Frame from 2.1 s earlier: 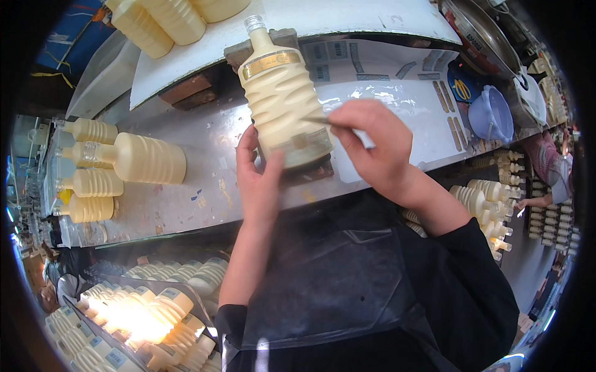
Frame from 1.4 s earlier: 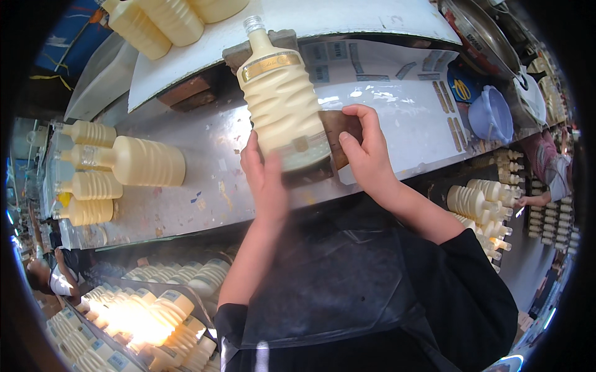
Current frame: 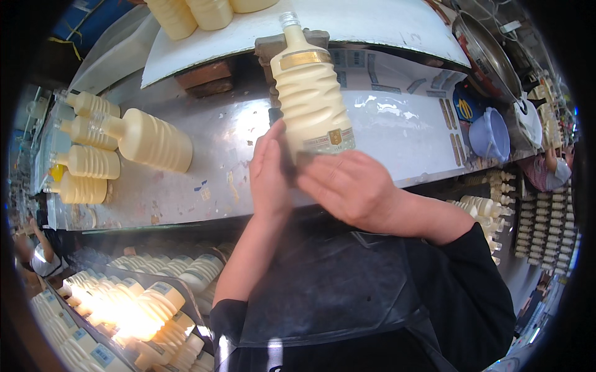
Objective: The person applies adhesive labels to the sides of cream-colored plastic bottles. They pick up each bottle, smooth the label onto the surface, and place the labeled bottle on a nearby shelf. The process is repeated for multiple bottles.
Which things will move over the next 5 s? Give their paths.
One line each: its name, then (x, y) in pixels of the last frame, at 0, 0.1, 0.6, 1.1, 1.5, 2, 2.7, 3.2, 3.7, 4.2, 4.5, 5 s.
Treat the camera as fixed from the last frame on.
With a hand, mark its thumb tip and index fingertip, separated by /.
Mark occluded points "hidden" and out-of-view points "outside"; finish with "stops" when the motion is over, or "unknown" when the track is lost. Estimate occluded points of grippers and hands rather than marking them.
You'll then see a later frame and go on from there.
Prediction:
cream ribbed bottle with gold label: (311, 97) (311, 97) (310, 98) (310, 98) (308, 98) (309, 98) (301, 97) (301, 97) (302, 99) (300, 97) stops
flat brown scraper: (307, 158) (304, 165) (325, 145) (359, 108) (343, 126) (350, 151) (338, 154) (337, 157) (353, 147) (340, 150) (352, 147) (350, 110)
left hand: (270, 140)/(282, 122) (270, 141)/(282, 122) (301, 172)/(288, 124) (316, 163)/(292, 123) (318, 166)/(293, 128) (319, 167)/(286, 124) (294, 141)/(271, 121) (315, 169)/(302, 137) (314, 176)/(288, 147) (311, 175)/(295, 144) (310, 175)/(285, 145) (306, 155)/(277, 126)
right hand: (322, 185)/(316, 177) (319, 191)/(313, 183) (343, 171)/(328, 162) (364, 110)/(368, 84) (347, 129)/(350, 104) (352, 153)/(355, 129) (346, 153)/(348, 133) (347, 154)/(350, 132) (360, 139)/(362, 126) (346, 146)/(349, 129) (359, 138)/(360, 123) (353, 116)/(355, 98)

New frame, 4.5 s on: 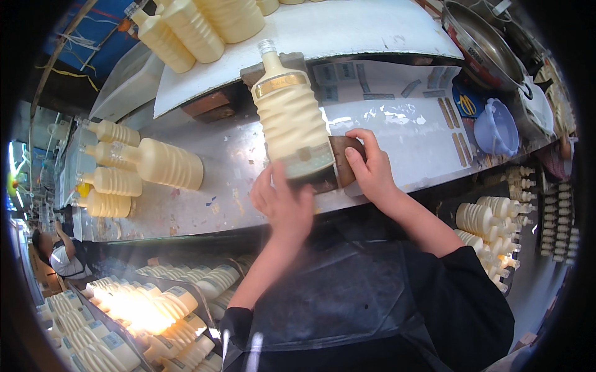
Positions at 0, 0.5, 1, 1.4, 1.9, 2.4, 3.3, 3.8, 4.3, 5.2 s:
cream ribbed bottle with gold label: (290, 115) (289, 114) (290, 116) (291, 115) (289, 117) (287, 113) (296, 114) (310, 144) (173, 357) hidden
flat brown scraper: (345, 158) (336, 123) (300, 159) (312, 166) (327, 175) (312, 93) (340, 125) (374, 149) (309, 99) (171, 136)
left hand: (307, 188)/(278, 161) (301, 170)/(272, 145) (294, 172)/(273, 147) (297, 170)/(274, 147) (296, 172)/(272, 146) (299, 173)/(273, 142) (286, 123)/(267, 98) (309, 111)/(288, 93) (165, 369)/(142, 368) unknown
right hand: (350, 149)/(351, 134) (340, 128)/(339, 111) (323, 180)/(308, 172) (315, 190)/(293, 179) (334, 170)/(327, 155) (307, 89)/(306, 78) (310, 97)/(305, 104) (339, 150)/(320, 122) (252, 107)/(218, 100) (135, 153)/(144, 150)

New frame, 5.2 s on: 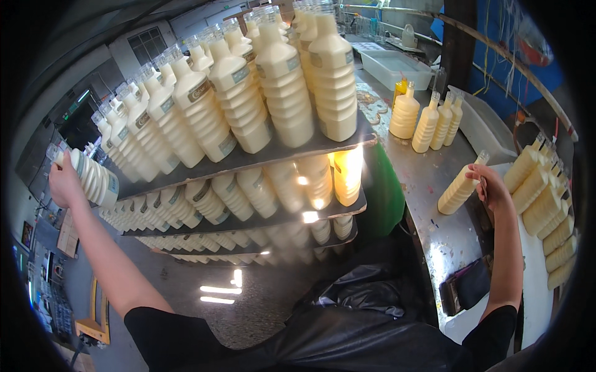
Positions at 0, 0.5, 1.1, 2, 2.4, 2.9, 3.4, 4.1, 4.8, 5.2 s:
cream ribbed bottle with gold label: (91, 180) (103, 168) (95, 161) hidden hidden hidden hidden hidden hidden hidden
cream ribbed bottle: (460, 189) (460, 189) (460, 189) (460, 189) (460, 189) (460, 189) (460, 185) (492, 253) (491, 273) (487, 271)
flat brown scraper: (484, 193) (491, 197) (494, 198) hidden hidden (516, 327) (506, 330) (481, 308) (474, 334) hidden
left hand: (66, 150)/(59, 162) (81, 141)/(73, 151) (91, 144)/(82, 145) (85, 151)/(89, 131) (451, 211)/(460, 213) (464, 202)/(468, 176) (461, 204)/(445, 168) (495, 247)/(493, 240) (488, 280)/(490, 252) (483, 274)/(487, 248)
right hand: (476, 165)/(470, 168) (479, 170)/(476, 173) (478, 168)/(476, 176) (525, 202)/(515, 200) (522, 294)/(520, 286) (524, 314)/(528, 309) (516, 309)/(517, 304) (494, 283)/(505, 277) (493, 317)/(495, 313) unknown

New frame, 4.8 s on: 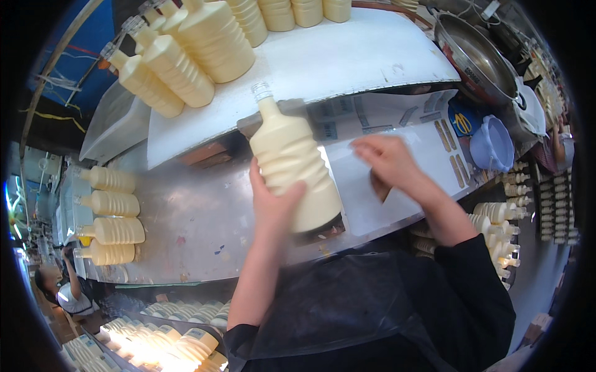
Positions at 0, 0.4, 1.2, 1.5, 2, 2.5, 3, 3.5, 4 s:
flat brown scraper: (380, 184) (482, 75) (476, 84) (474, 171) (451, 223) hidden hidden hidden hidden
left hand: (302, 182)/(262, 157) (293, 189)/(256, 162) (289, 190)/(256, 163) (286, 187)/(254, 161) (282, 183)/(252, 157) (293, 180)/(260, 156) (286, 181)/(254, 158) stops
right hand: (363, 148)/(357, 139) (486, 51)/(485, 47) (471, 62)/(466, 64) (466, 139)/(465, 142) (457, 205)/(456, 186) (455, 202)/(452, 185) (400, 195)/(393, 184) (396, 193)/(393, 186) (395, 191)/(393, 187)

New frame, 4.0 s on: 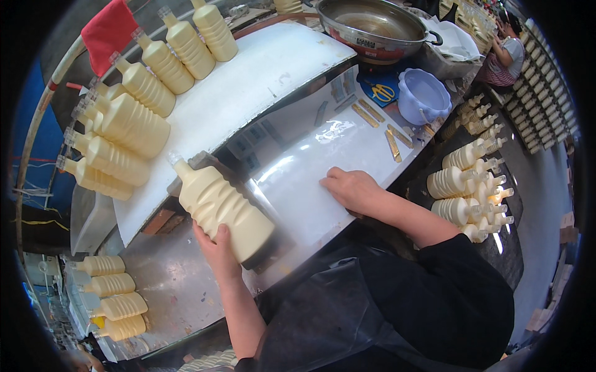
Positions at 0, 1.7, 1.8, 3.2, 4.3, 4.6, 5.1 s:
blue-grey barcode label: (250, 163) (264, 171) (268, 172) (299, 188) (321, 204) (325, 206) (339, 214)
right hand: (335, 189)/(332, 187) (273, 173)/(277, 174) (276, 176)/(280, 176) (318, 205)/(309, 198) (346, 209)/(335, 199) (350, 222)/(338, 209) (355, 227)/(346, 217)

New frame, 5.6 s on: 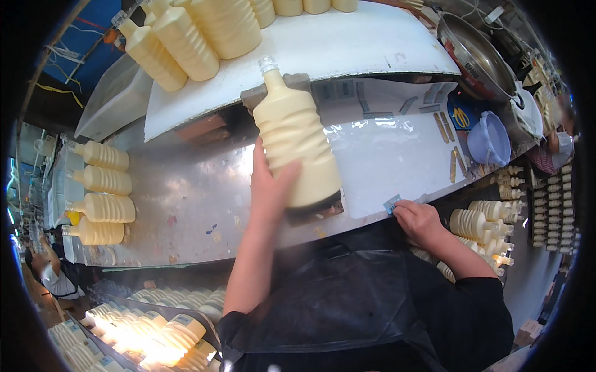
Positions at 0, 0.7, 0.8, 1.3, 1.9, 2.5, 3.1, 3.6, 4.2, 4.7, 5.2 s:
flat brown scraper: hidden (412, 213) (411, 210) (407, 199) hidden hidden (352, 214) stops
blue-grey barcode label: (392, 205) (372, 192) (369, 190) (366, 180) (319, 178) (313, 182) (308, 184) stops
left hand: (298, 161)/(267, 133) (276, 154)/(266, 134) (277, 154)/(267, 134) (275, 156)/(265, 135) (275, 160)/(259, 143) (295, 175)/(263, 149) (299, 186)/(263, 161) stops
right hand: (398, 216)/(398, 211) (381, 183)/(378, 190) (378, 181)/(375, 187) (374, 172)/(371, 180) (335, 196)/(328, 186) (331, 216)/(327, 207) (319, 179)/(329, 149) stops

